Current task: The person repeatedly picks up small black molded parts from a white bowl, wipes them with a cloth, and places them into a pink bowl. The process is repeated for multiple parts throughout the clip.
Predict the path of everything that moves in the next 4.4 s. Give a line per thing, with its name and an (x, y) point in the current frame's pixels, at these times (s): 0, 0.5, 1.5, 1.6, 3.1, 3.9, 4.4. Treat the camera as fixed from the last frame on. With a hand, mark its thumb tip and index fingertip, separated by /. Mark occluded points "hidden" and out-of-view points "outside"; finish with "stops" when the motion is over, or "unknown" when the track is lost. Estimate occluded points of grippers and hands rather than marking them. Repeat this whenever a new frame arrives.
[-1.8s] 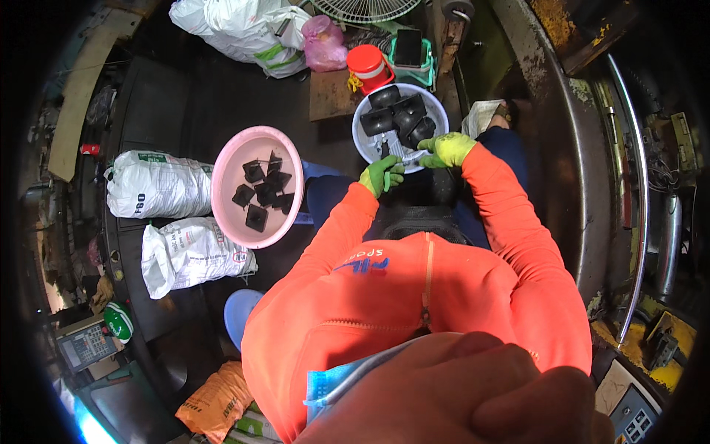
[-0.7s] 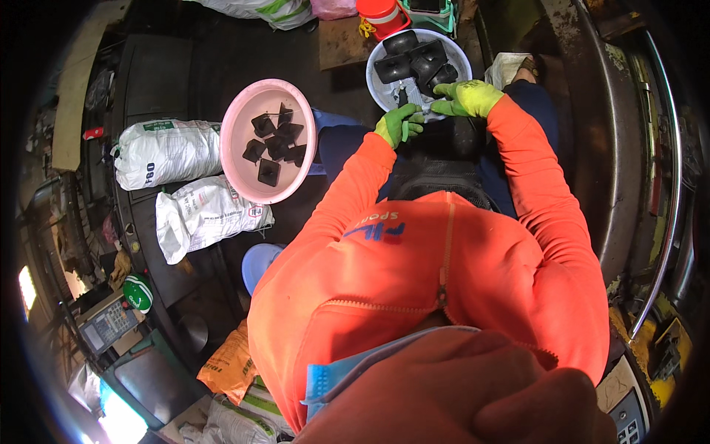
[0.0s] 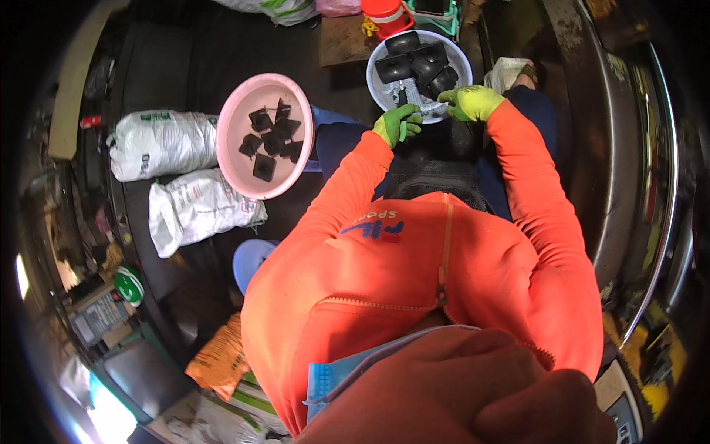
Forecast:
black plastic horn-shaped part: (393, 69) (393, 69) (404, 68) (404, 66) (454, 70) (436, 82) (450, 75)
green-handled trimming knife: (403, 128) (407, 125) (481, 72) (482, 73) hidden hidden hidden
left hand: (412, 105)/(419, 112) (417, 104)/(426, 112) (399, 68)/(397, 62) (400, 65)/(400, 61) (466, 76)/(448, 53) (444, 95)/(457, 64) (465, 79)/(448, 51)
right hand: (448, 114)/(442, 98) (452, 106)/(447, 92) (480, 47)/(470, 48) (478, 48)/(468, 49) (445, 94)/(442, 64) (453, 87)/(438, 93) (436, 83)/(438, 57)

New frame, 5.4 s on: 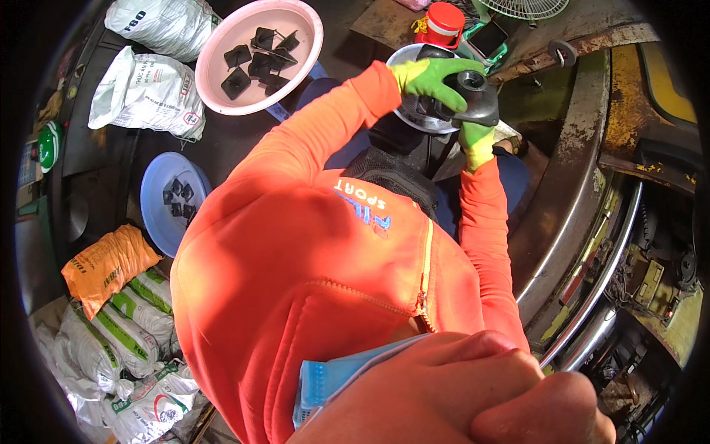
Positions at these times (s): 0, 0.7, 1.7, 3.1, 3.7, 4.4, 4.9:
black plastic horn-shaped part: (472, 97) (464, 110) (470, 97) (423, 51) (455, 96) (419, 91) (420, 84)
green-handled trimming knife: hidden hidden hidden (480, 115) (480, 106) (451, 105) (447, 102)
left hand: (469, 111)/(487, 84) (467, 123)/(481, 104) (479, 112)/(483, 79) (425, 50)/(443, 56) (455, 99)/(452, 72) (415, 59)/(443, 71) (421, 61)/(446, 61)
right hand: (453, 99)/(461, 83) (443, 124)/(452, 103) (449, 100)/(460, 86) (499, 96)/(479, 88) (482, 99)/(475, 87) (452, 105)/(449, 90) (448, 105)/(446, 92)

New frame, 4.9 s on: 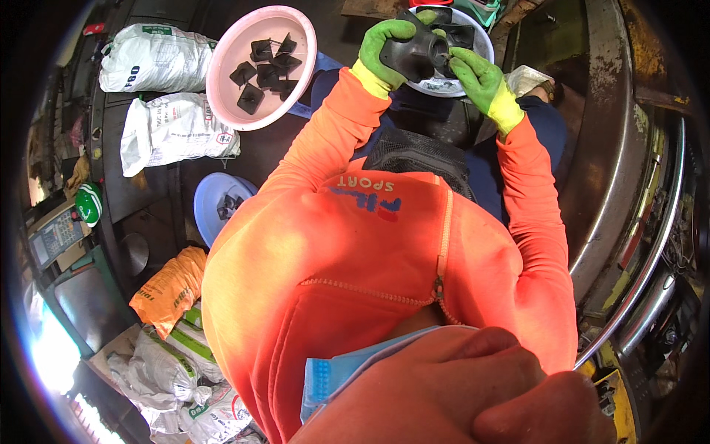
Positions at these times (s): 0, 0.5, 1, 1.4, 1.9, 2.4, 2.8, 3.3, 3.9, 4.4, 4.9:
black plastic horn-shaped part: (415, 51) (424, 37) (429, 33) (436, 33) (441, 42) (424, 65) (421, 66) (415, 53) (425, 34) (435, 42) (378, 25)
green-handled trimming knife: (453, 62) (453, 66) (453, 78) (457, 92) (473, 98) (479, 47) (457, 58) (449, 61) (450, 66) (465, 111) (492, 78)
left hand: (405, 28)/(434, 19) (425, 37)/(423, 16) (431, 35)/outside (442, 48)/outside (444, 65)/outside (398, 21)/(451, 37) (407, 26)/(446, 52) (405, 35)/(427, 21) (433, 52)/outside (434, 61)/(433, 2) (347, 18)/outside
right hand: (453, 66)/(448, 52) (451, 59)/(445, 51) (452, 59)/(441, 60) (459, 59)/(439, 64) (470, 48)/(447, 51) (480, 53)/(471, 41) (461, 66)/(452, 48) (451, 67)/(446, 51) (448, 63)/(435, 60) (458, 67)/(438, 77) (506, 51)/(491, 49)

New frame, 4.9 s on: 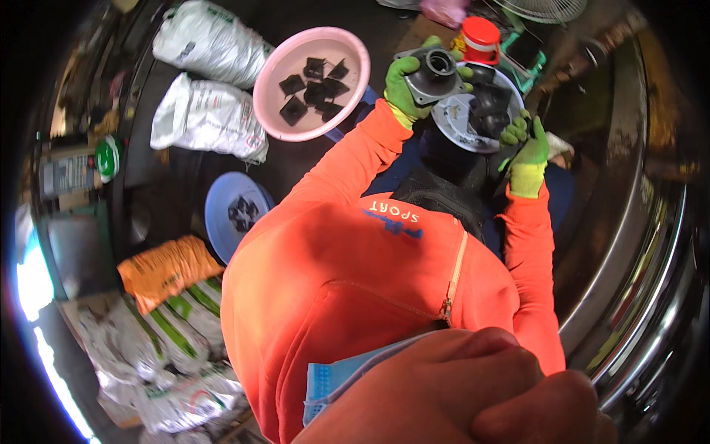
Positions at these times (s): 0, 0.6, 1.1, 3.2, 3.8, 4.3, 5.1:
black plastic horn-shaped part: (434, 73) (304, 185) hidden hidden hidden hidden hidden
black plastic horn-shaped part: hidden hidden hidden (585, 84) (313, 111) (305, 118) (305, 118)
green-handled trimming knife: (519, 140) hidden hidden hidden hidden (436, 126) (430, 144)
left hand: (411, 60)/(441, 43) (305, 194)/(303, 193) (352, 122)/(357, 110) (534, 105)/(552, 82) (314, 115)/(311, 111) (442, 102)/(459, 109) (447, 129)/(450, 140)
right hand: (536, 116)/(524, 113) (522, 112)/(509, 112) (472, 123)/(468, 103) (611, 137)/(601, 101) unknown

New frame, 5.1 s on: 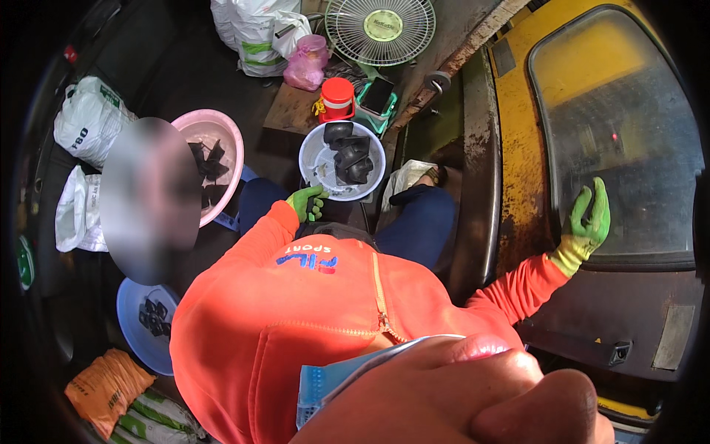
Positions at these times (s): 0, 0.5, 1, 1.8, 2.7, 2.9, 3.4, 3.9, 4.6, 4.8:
green-handled trimming knife: (309, 204) (306, 203) (299, 205) (299, 201) (298, 203) (298, 204) (299, 202) (308, 198) (379, 187) (376, 191)
yellow sliding machine door with window: (616, 150) (620, 174) (624, 174) (570, 214) stops
left hand: (320, 187)/(326, 196) (313, 185)/(318, 193) (304, 185)/(310, 191) (304, 184)/(309, 191) (303, 188)/(307, 193) (302, 186)/(307, 192) (304, 184)/(309, 191) (307, 176)/(320, 182) (352, 145)/(350, 145) (356, 153)/(351, 150)
right hand: (590, 187)/(597, 178) (624, 293)/(633, 300) (624, 311)/(632, 316) (616, 314)/(623, 309) (616, 318)/(622, 309) (616, 316)/(621, 309) (616, 316)/(621, 306) (588, 254)/(595, 231) (387, 172)/(374, 170) (384, 174)/(374, 172)

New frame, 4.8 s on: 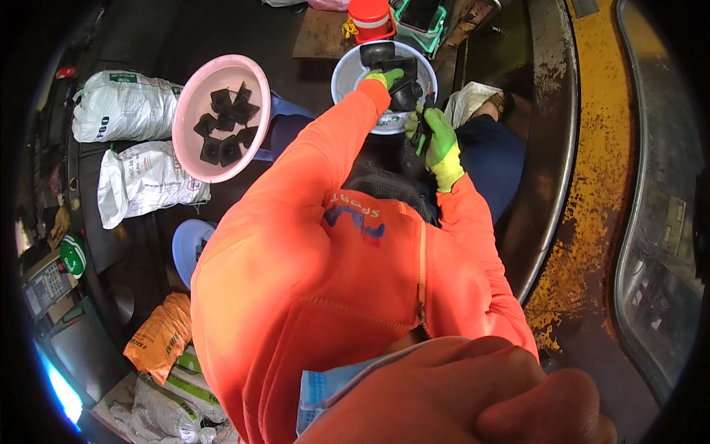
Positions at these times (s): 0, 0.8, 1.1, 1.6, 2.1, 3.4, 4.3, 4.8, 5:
black plastic horn-shaped part: (399, 72) (420, 113) (417, 116) (408, 130) (412, 114) (408, 129) (407, 123) (405, 142) (417, 112)
left hand: (402, 77)/(396, 73) (427, 126)/(415, 94) (427, 131)/(423, 104) (409, 147)/(423, 128) (415, 133)/(424, 100) (400, 150)/(426, 117) (414, 138)/(422, 111) (408, 154)/(426, 133) (427, 130)/(429, 100)
right hand: (432, 108)/(420, 104) (403, 114)/(410, 96) (394, 126)/(405, 101) (400, 143)/(393, 118) (392, 124)/(396, 106) (399, 135)/(398, 111) (394, 141)/(390, 119) (404, 142)/(393, 120) (406, 123)/(412, 102)

